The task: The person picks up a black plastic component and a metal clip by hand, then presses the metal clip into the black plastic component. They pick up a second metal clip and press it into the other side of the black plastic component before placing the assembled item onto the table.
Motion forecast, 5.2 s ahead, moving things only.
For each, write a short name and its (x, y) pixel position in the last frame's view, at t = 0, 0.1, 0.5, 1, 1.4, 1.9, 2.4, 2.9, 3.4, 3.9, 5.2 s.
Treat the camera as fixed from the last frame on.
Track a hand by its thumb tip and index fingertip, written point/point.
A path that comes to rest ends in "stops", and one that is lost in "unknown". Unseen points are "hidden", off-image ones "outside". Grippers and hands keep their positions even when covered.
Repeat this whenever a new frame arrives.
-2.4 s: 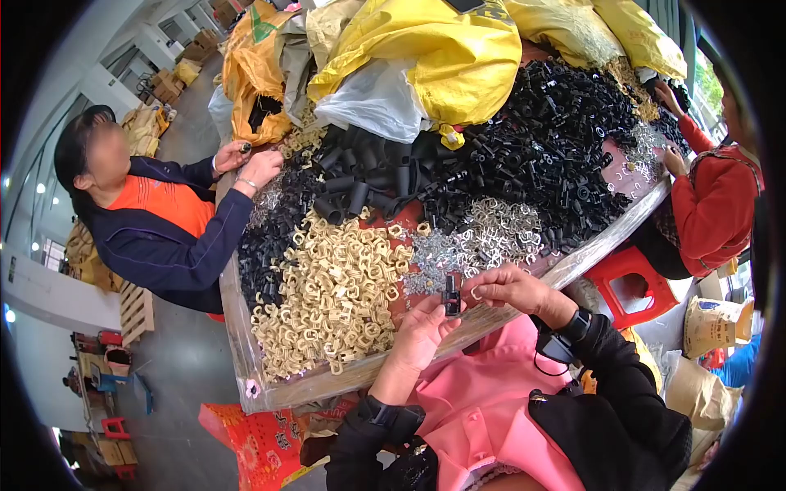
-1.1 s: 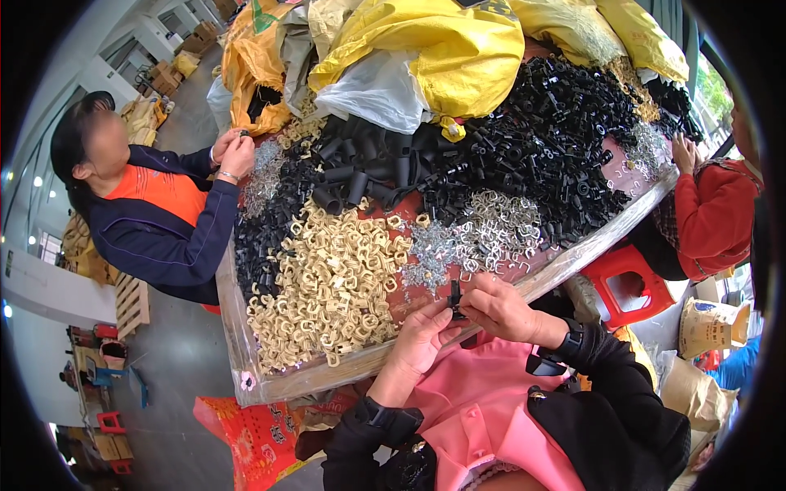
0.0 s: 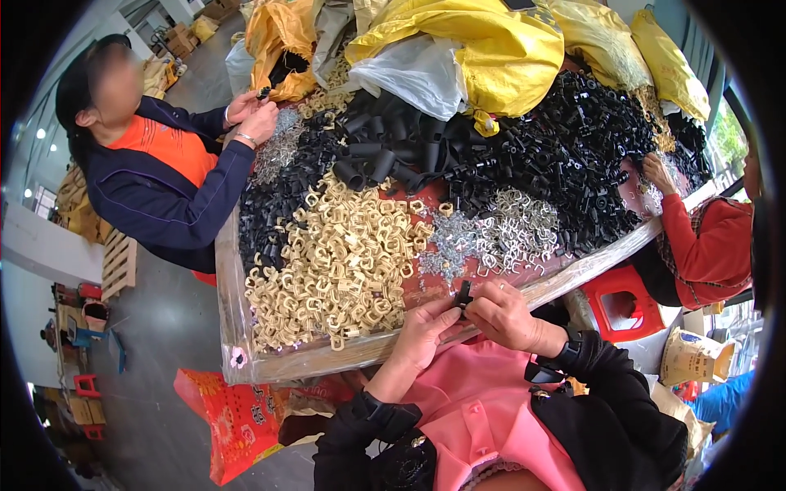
black plastic component: (463, 296) (460, 297) (412, 305) (408, 288) (438, 296) (424, 292) (436, 296) (454, 293) (458, 282) (456, 284) (484, 283)
beige plastic clip: hidden hidden hidden hidden hidden (440, 287) (442, 313) (454, 306) (459, 294) (456, 296) hidden
left hand: (454, 309)/(463, 298) (452, 311)/(459, 298) (404, 319)/(407, 304) (403, 305)/(402, 291) (436, 313)/(436, 290) (423, 310)/(422, 291) (428, 315)/(426, 296) (447, 312)/(449, 297) (455, 294)/(458, 286) (449, 295)/(455, 286) (474, 294)/(479, 283)
right hand: (473, 313)/(475, 311) (466, 315)/(473, 307) (436, 298)/(437, 287) (421, 289)/(428, 284) (445, 272)/(445, 290) (444, 283)/(445, 284) (448, 305)/(450, 307) (468, 294)/(466, 298) (497, 252)/(505, 246) (502, 249)/(504, 240) (483, 303)/(489, 284)

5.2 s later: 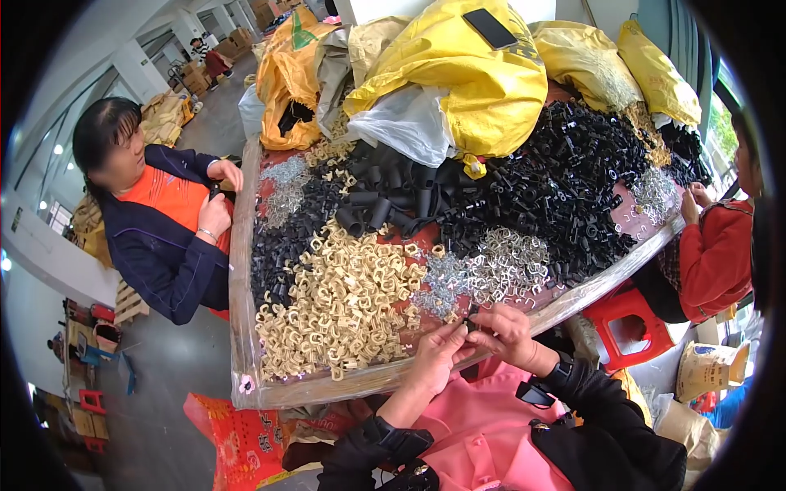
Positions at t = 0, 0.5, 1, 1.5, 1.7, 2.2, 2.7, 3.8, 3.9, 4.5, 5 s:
black plastic component: (472, 318) (421, 309) (411, 314) (409, 317) (414, 303) (455, 328) (452, 342) hidden hidden hidden hidden
black plastic tube: hidden hidden hidden hidden (478, 231) (482, 328) (475, 340) (501, 333) (506, 333) hidden hidden
left hand: (462, 328)/(469, 317) (412, 320)/(423, 312) (401, 323)/(408, 311) (401, 328)/(407, 314) (407, 311)/(410, 300) (443, 327)/(448, 317) (454, 347)/(452, 334) (490, 336)/(488, 312) (494, 336)/(492, 313) (467, 233)/(462, 226) (409, 318)/(407, 311)
right hand: (470, 336)/(475, 318) (445, 248)/(439, 237) (430, 211)/(423, 195) (462, 228)/(461, 216) (479, 236)/(476, 220) (478, 301)/(464, 321) (461, 318)/(462, 324) (497, 353)/(487, 313) (500, 353)/(491, 315) (543, 349)/(541, 329) (471, 321)/(471, 316)

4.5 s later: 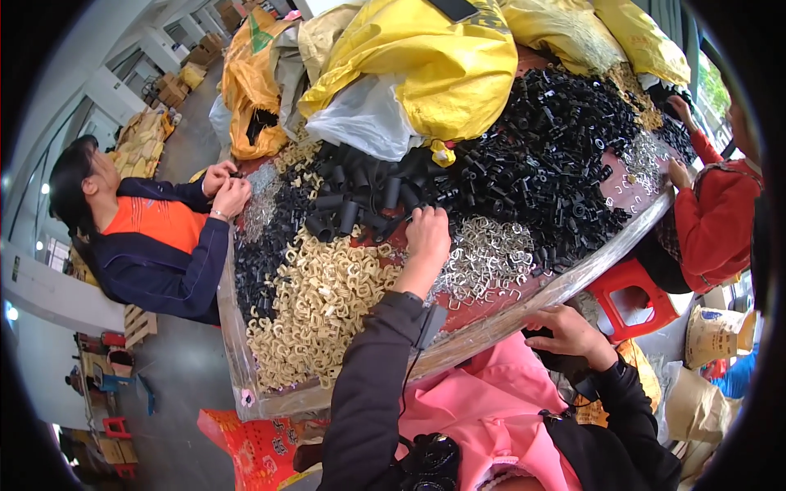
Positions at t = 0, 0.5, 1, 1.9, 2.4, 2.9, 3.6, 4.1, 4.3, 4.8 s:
black plastic component: hidden (385, 313) (422, 322) (448, 324) (442, 319) (441, 310) (443, 313) (442, 317) stops
silver metal clip: hidden hidden hidden hidden hidden (497, 269) (456, 309) (458, 319) hidden hidden
left hand: (444, 223)/(437, 217) (387, 322)/(385, 314) (420, 328)/(427, 317) (443, 333)/(453, 326) (433, 324)/(443, 318) (432, 316)/(442, 310) (432, 321)/(442, 312) (431, 325)/(442, 316) (437, 329)/(449, 318) (439, 331)/(449, 321)
right hand: (530, 342)/(528, 321) (454, 317)/(454, 311) (452, 315)/(453, 310) (457, 339)/(454, 333) (503, 262)/(508, 258) (493, 271)/(496, 273) (458, 319)/(460, 327) (461, 324)/(464, 320) (458, 330)/(461, 326) (457, 336)/(458, 329)

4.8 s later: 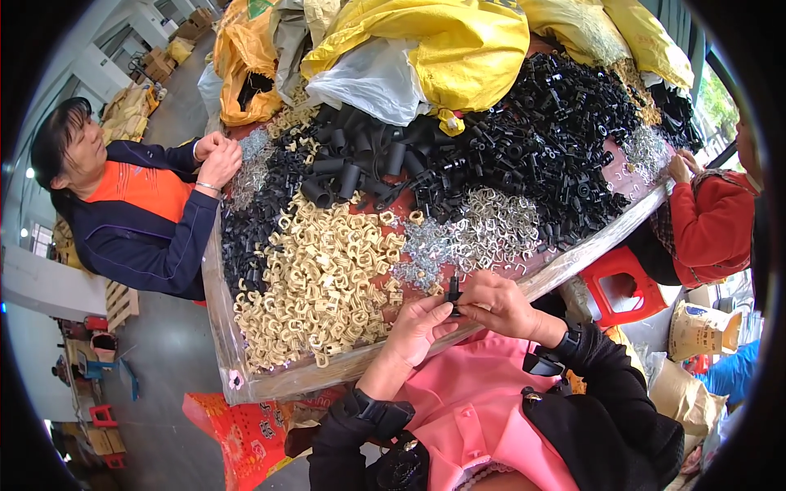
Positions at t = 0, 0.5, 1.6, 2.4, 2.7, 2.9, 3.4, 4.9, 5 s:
black plastic component: (453, 296) (411, 293) (433, 299) (321, 368) (206, 431) (198, 426) (207, 421) (404, 336) (408, 333)
beige plastic clip: hidden hidden (452, 294) hidden hidden hidden hidden (430, 319) (437, 315)
left hand: (445, 306)/(454, 296) (408, 304)/(413, 294) (422, 311)/(429, 301) (315, 383)/(314, 368) (209, 435)/(210, 429) (197, 429)/(200, 424) (206, 426)/(209, 419) (397, 347)/(403, 333) (401, 344)/(407, 330)
right hand: (464, 311)/(467, 304) (432, 241)/(431, 231) (455, 282)/(460, 291) (393, 336)/(391, 331) (411, 329)/(409, 323) (414, 326)/(414, 321) (419, 326)/(414, 320) (430, 314)/(432, 311) (437, 308)/(436, 307)

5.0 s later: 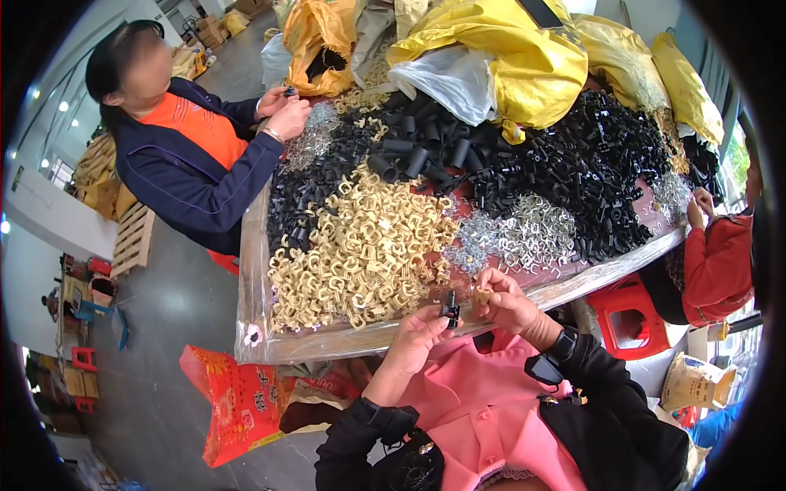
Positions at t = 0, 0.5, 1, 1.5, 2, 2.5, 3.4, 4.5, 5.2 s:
black plastic component: (451, 311) (478, 295) (484, 295) (471, 290) (483, 283) (491, 282) (436, 205) (471, 295) (470, 293)
beige plastic clip: (483, 296) (488, 301) (487, 304) (470, 301) (482, 294) (490, 291) (436, 215) (467, 298) hidden
left hand: (443, 319)/(449, 309) (470, 308)/(473, 298) (479, 307)/(481, 298) (469, 300)/(474, 298) (478, 296)/(483, 290) (486, 296)/(488, 287) (436, 213)/(435, 210) (471, 297)/(470, 281) (471, 293)/(470, 282)
right hand: (485, 289)/(483, 289) (496, 295)/(492, 297) (494, 299)/(492, 299) (544, 278)/(546, 270) (571, 255)/(573, 253) (498, 290)/(500, 288) (468, 162)/(457, 145) (498, 313)/(484, 275) (491, 312)/(483, 274)

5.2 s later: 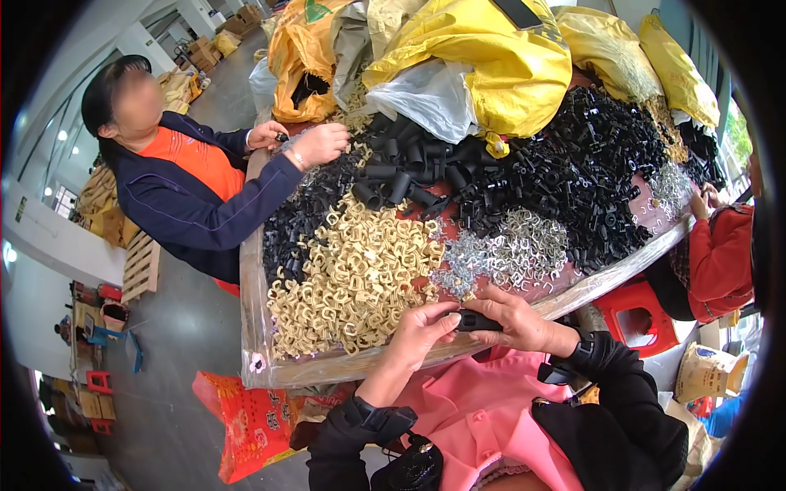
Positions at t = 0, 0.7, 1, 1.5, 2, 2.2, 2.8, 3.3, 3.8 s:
black plastic component: hidden hidden hidden hidden (449, 216) (438, 263) (448, 316) (481, 314) (487, 321)
black plastic tube: (480, 322) (488, 325) (505, 333) hidden hidden hidden hidden hidden hidden
left hand: (457, 319)/(458, 307) (470, 329)/(450, 283) (482, 332)/(462, 292) (466, 250)/(462, 227) (444, 216)/(450, 212) (434, 264)/(443, 249) (435, 314)/(447, 306) (465, 320)/(477, 310) (475, 331)/(484, 322)
right hand: (478, 338)/(467, 302) (498, 358)/(465, 303) (506, 362)/(480, 312) (580, 343)/(589, 317) (527, 317)/(526, 303) (494, 302)/(498, 294) (488, 295)/(492, 290) (489, 328)/(490, 323) (490, 336)/(494, 332)

